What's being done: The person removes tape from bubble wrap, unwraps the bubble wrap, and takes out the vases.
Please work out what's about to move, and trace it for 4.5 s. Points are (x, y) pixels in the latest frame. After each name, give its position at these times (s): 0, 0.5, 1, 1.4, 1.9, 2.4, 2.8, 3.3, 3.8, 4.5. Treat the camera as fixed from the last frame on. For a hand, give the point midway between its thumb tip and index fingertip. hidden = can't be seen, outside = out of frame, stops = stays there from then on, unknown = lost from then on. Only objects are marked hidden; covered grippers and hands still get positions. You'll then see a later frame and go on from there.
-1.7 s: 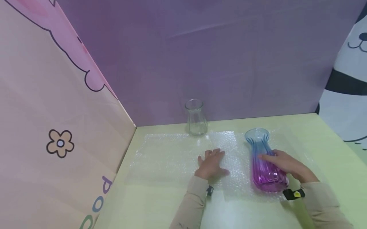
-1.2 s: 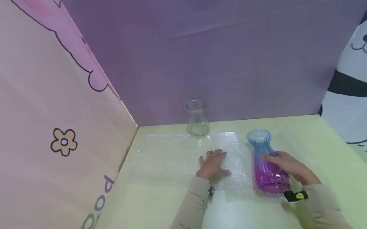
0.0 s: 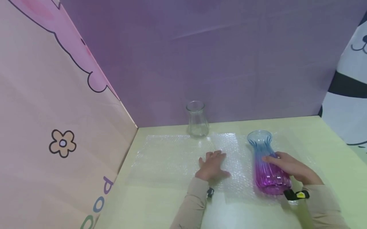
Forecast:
blue and purple glass vase: (268, 163) (267, 155) (263, 143) (259, 137) (260, 133) (268, 133) (271, 133) (269, 136) (267, 139) (264, 139)
right hand: (269, 156) (270, 148) (267, 138) (263, 132) (263, 128) (268, 128) (271, 127) (270, 129) (270, 130) (267, 130)

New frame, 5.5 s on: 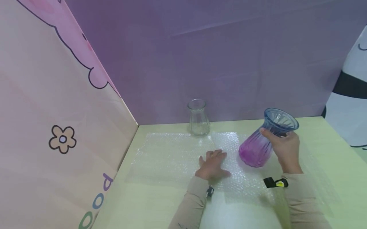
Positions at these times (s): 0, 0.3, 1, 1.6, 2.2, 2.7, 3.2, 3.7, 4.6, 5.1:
blue and purple glass vase: (267, 137) (268, 138) (269, 136) (271, 132) (270, 131) (270, 130) (269, 129) (268, 126) (262, 120) (261, 117)
right hand: (270, 127) (272, 127) (274, 125) (273, 127) (272, 125) (272, 124) (271, 123) (271, 120) (263, 115) (262, 112)

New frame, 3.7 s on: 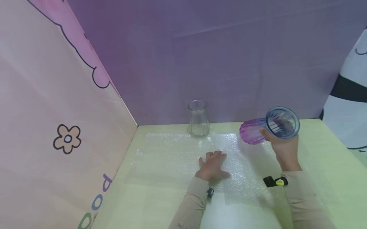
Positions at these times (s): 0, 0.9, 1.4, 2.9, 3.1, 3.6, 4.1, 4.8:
blue and purple glass vase: (268, 127) (262, 122) (262, 119) (253, 115) (252, 115) (252, 115) (250, 115) (249, 116)
right hand: (270, 122) (263, 117) (262, 115) (252, 110) stops

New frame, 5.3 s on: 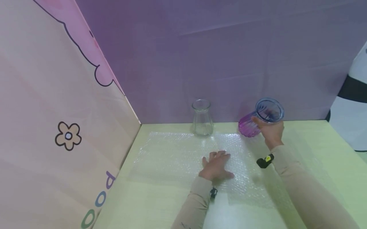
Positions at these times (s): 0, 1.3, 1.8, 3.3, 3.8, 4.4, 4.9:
blue and purple glass vase: (260, 118) (254, 115) (253, 114) stops
right hand: (262, 113) (255, 110) (256, 109) (253, 107) stops

